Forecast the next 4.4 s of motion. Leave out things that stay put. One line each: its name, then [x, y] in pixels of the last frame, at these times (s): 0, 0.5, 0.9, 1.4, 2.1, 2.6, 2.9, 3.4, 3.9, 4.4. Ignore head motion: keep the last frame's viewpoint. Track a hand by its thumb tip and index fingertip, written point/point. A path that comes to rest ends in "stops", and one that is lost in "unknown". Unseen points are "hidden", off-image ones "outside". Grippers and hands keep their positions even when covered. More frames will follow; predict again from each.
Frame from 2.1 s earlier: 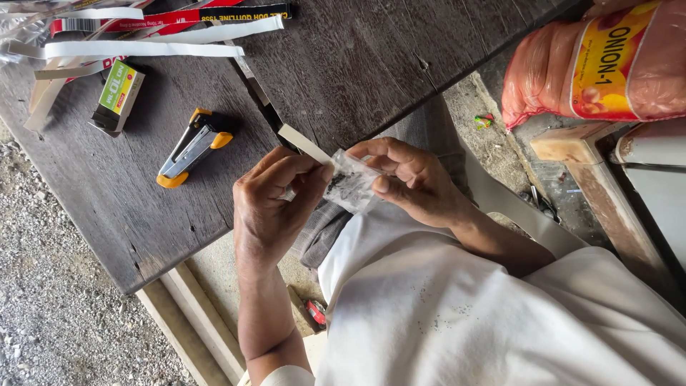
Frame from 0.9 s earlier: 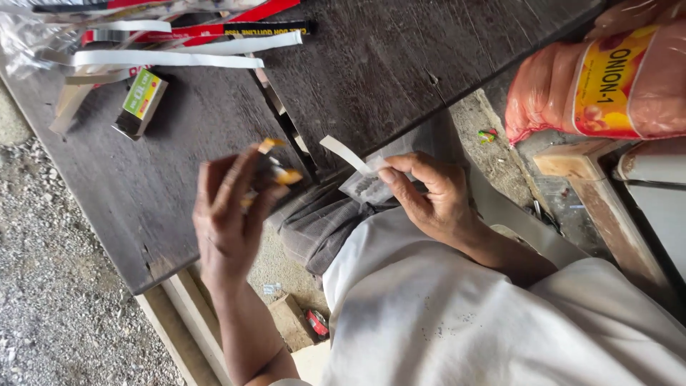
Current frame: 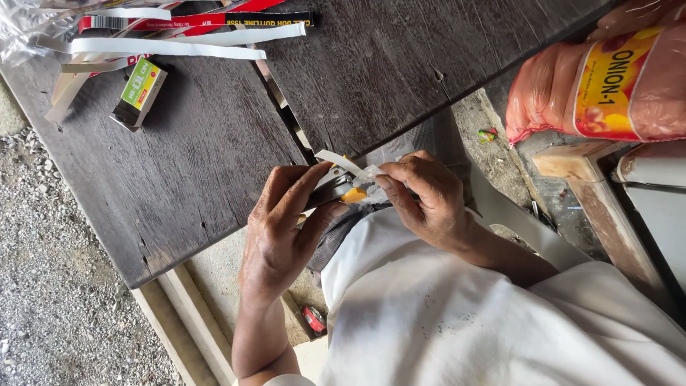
orange and grey stapler: [337, 189] [346, 190] [350, 193] [349, 194] [345, 199] [179, 165] [154, 166] stops
paper strip with stapled clear packets: [372, 183] [374, 178] [376, 180] [374, 185] [377, 198] [402, 173] [424, 61] outside [338, 14] [337, 28]
left hand: [339, 204]/[326, 164] [353, 209]/[327, 168] [360, 212]/[335, 170] [356, 208]/[340, 181] [354, 205]/[344, 188] [194, 176]/[155, 146] [189, 187]/[108, 156] [369, 118]/[322, 30] [279, 149]/[236, 91] [335, 151]/[276, 96]
right hand: [380, 181]/[382, 171] [387, 180]/[389, 168] [392, 184]/[389, 172] [381, 189]/[379, 181] [367, 215]/[361, 175] [420, 124]/[418, 124] outside unknown

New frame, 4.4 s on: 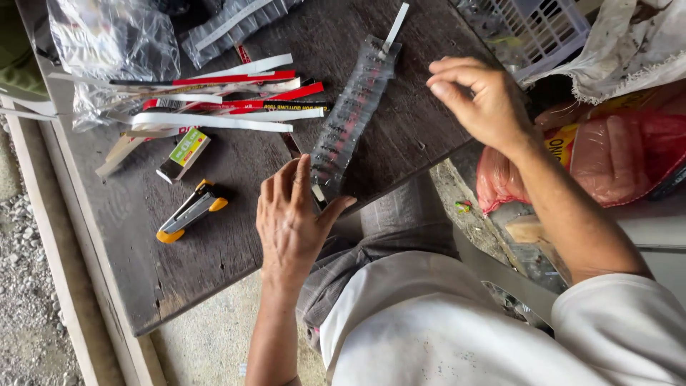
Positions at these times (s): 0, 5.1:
paper strip with stapled clear packets: [354, 113] [432, 127]
left hand: [350, 200]/[304, 158] [389, 169]/[381, 142]

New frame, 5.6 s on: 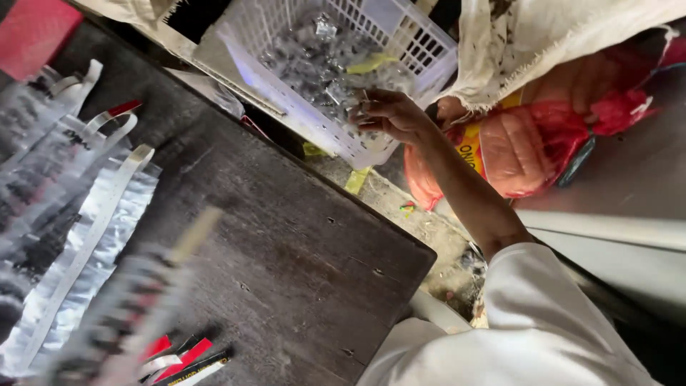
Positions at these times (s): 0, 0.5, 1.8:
right hand: [363, 107]/[356, 93] [369, 119]/[363, 113] [276, 259]/[268, 248]

